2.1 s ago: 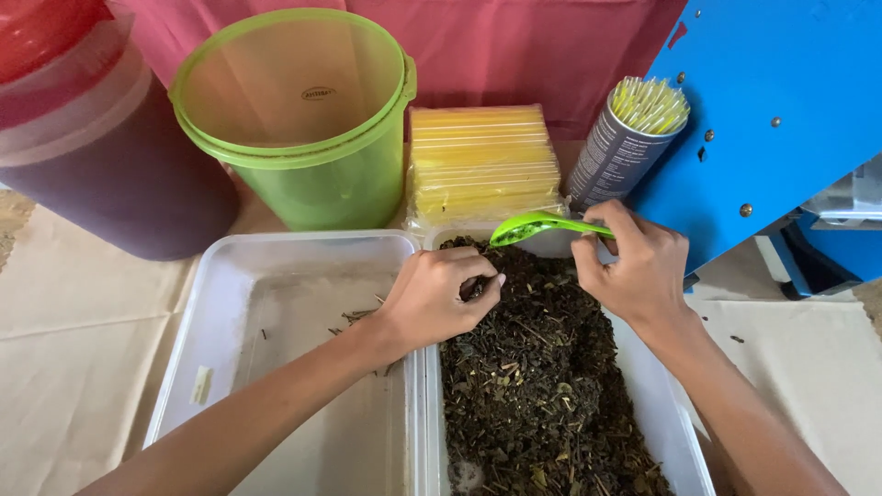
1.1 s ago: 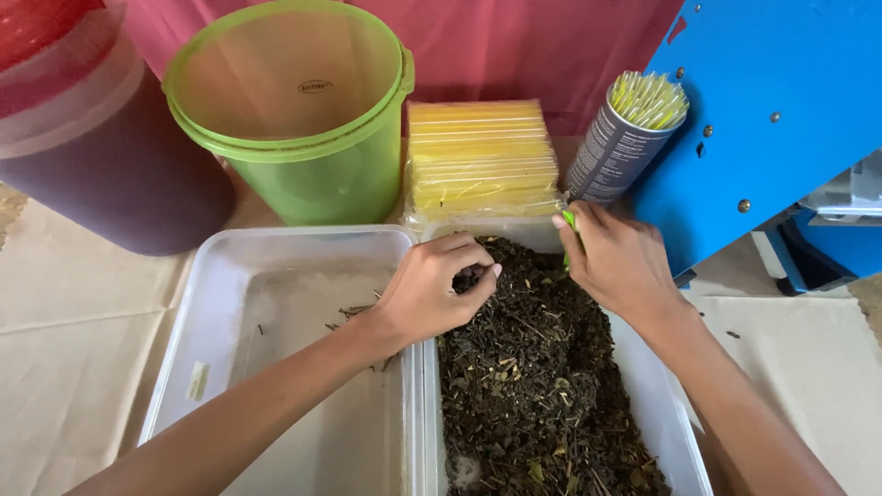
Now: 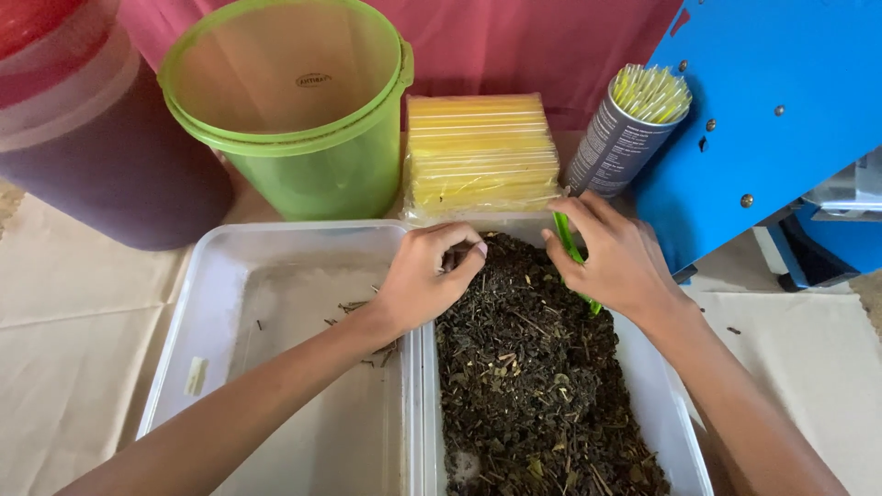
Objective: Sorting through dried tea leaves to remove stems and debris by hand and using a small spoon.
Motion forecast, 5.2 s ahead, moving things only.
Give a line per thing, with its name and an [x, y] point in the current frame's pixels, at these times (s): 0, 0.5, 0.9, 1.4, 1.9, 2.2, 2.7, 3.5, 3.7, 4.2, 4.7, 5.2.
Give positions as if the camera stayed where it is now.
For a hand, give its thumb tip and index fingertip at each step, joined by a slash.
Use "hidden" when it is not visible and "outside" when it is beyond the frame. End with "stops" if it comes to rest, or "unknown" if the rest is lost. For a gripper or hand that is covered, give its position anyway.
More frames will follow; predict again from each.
small green plastic spoon: [572, 252] [566, 213] stops
bunch of brown tea stems: [456, 258] [457, 255] [457, 260] [447, 241] [442, 235] [447, 239] [465, 254] [460, 258] [460, 258] [466, 263] stops
left hand: [480, 246]/[481, 262] [483, 245]/[483, 264] [481, 249]/[480, 265] [473, 236]/[476, 253] [460, 226]/[467, 236] [470, 227]/[471, 250] [494, 248]/[495, 247] [492, 245]/[495, 246] [492, 247]/[493, 245] [494, 255]/[500, 253] stops
right hand: [550, 229]/[544, 210] [533, 253]/[549, 246] [537, 245]/[549, 245] [521, 254]/[529, 248] [477, 336]/[463, 306] [506, 281]/[495, 275] [523, 254]/[517, 247] [536, 256]/[533, 260] [517, 271]/[508, 272] [519, 253]/[507, 253] [519, 254]/[501, 238] [516, 256]/[505, 247]

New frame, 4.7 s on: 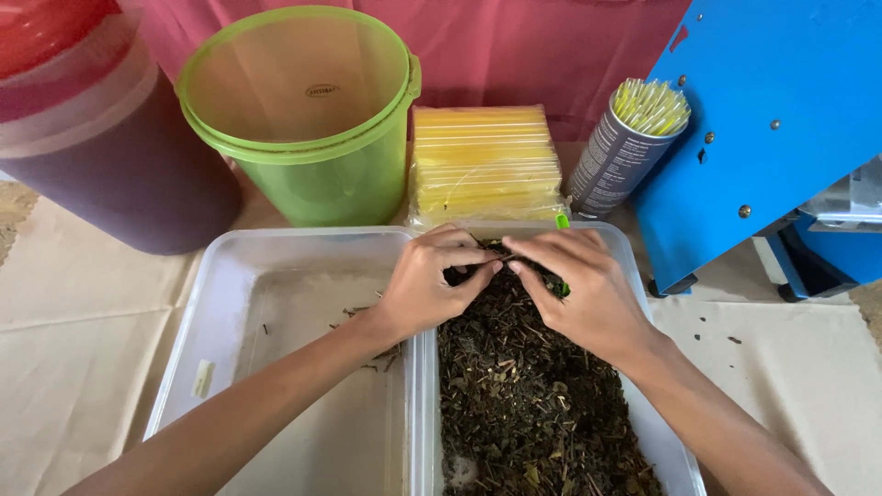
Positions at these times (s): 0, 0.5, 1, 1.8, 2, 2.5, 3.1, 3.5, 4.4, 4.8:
right hand: [518, 264]/[501, 248] [515, 265]/[504, 256] [513, 271]/[505, 268] [520, 261]/[508, 259] [528, 258]/[512, 247] [503, 302]/[501, 291] [506, 277]/[502, 277] [514, 266]/[508, 267] [512, 265]/[508, 266] [511, 268]/[502, 253]

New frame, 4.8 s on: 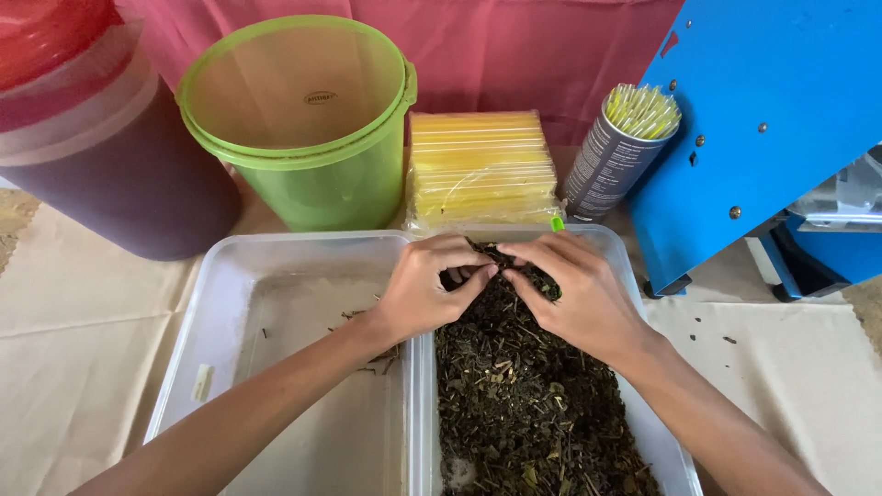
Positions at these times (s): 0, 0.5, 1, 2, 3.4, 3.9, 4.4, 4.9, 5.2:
right hand: [507, 271]/[498, 257] [510, 269]/[505, 272] [507, 272]/[503, 275] [507, 269]/[508, 253] [506, 281]/[505, 278] [506, 278]/[503, 280] [506, 271]/[501, 269] [511, 267]/[505, 260] [567, 237]/[570, 235]

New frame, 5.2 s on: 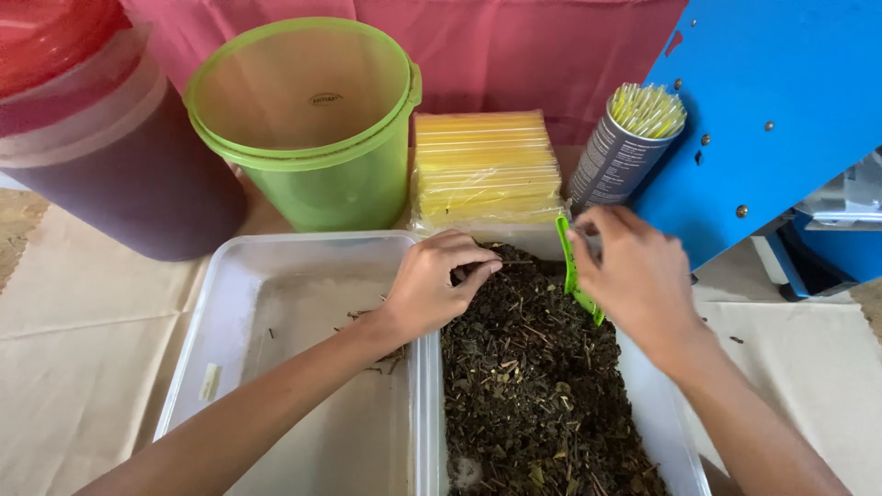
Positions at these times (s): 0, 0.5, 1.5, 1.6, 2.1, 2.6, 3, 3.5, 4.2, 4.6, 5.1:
small green plastic spoon: [571, 270] [572, 264] [550, 278] [557, 270] [590, 298] [516, 421] [563, 317] [536, 343] stops
bunch of brown tea stems: [466, 271] [467, 270] [466, 270] [466, 270] [464, 269] [465, 269] [465, 269] [470, 271] [458, 264] [382, 290] [363, 332]
left hand: [492, 261]/[501, 259] [494, 260]/[501, 257] [494, 258]/[502, 257] [493, 257]/[501, 256] [497, 260]/[500, 254] [497, 259]/[500, 255] [494, 262]/[502, 253] [499, 267]/[505, 261] [480, 265]/[485, 260] [397, 301]/[402, 297] [363, 349]/[359, 332]
right hand: [572, 236]/[576, 234] [562, 257]/[559, 208] [529, 274]/[543, 298] [539, 261]/[545, 281] [569, 272]/[558, 237] [503, 427]/[503, 428] [541, 292]/[540, 263] [518, 277]/[520, 269] [502, 272]/[501, 266] [408, 303]/[407, 297] [380, 339]/[381, 326]

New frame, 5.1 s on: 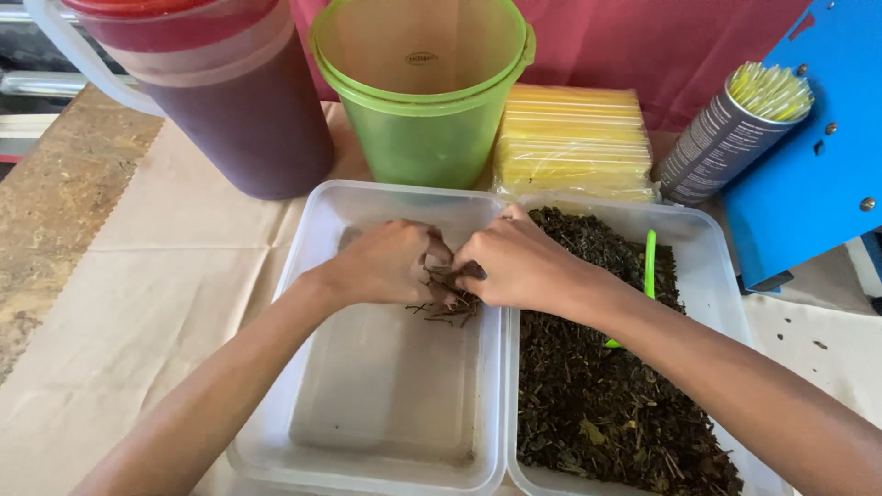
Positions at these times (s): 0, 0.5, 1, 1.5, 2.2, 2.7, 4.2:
bunch of brown tea stems: [444, 280] [437, 271] [433, 263] [443, 242] [442, 239] [443, 241] [471, 302]
left hand: [444, 295]/[439, 279] [445, 297]/[422, 286] [438, 282]/[436, 274] [443, 246]/[452, 222] [438, 248]/[448, 233] [442, 252]/[450, 234] [448, 238]/[448, 229]
right hand: [460, 288]/[459, 278] [453, 311]/[454, 282] [456, 283]/[433, 253] [445, 254]/[437, 235] [447, 249]/[433, 231] stops

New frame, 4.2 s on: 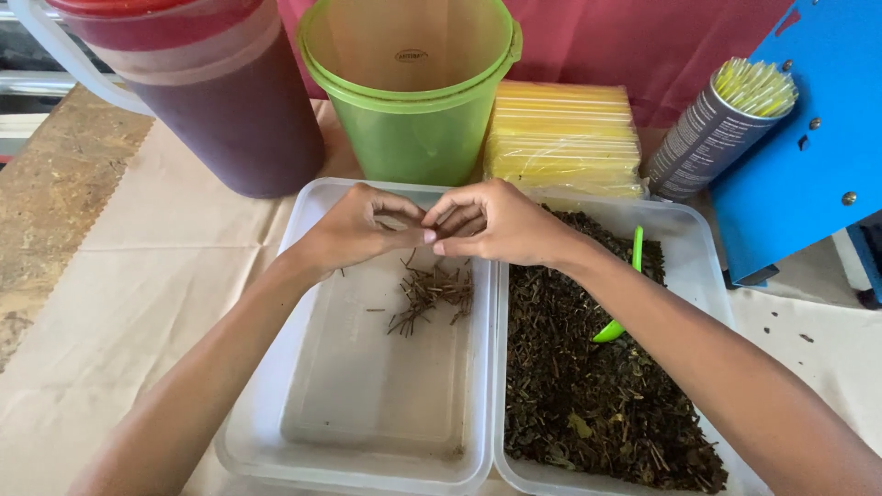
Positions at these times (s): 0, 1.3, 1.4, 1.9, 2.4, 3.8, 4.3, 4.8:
small green plastic spoon: [628, 296] [628, 296] [645, 303] [633, 332] [565, 377] [701, 337] [669, 314] [659, 291]
left hand: [436, 239]/[437, 229] [592, 226]/[578, 244] [589, 222]/[585, 239] [586, 221]/[577, 244] [582, 226]/[574, 253] stops
right hand: [433, 254]/[421, 230] [610, 273]/[591, 220] [612, 294]/[612, 292] [596, 329]/[589, 341] [567, 384]/[540, 371] [710, 342]/[706, 356] [658, 330]/[659, 331] [630, 327]/[661, 296]

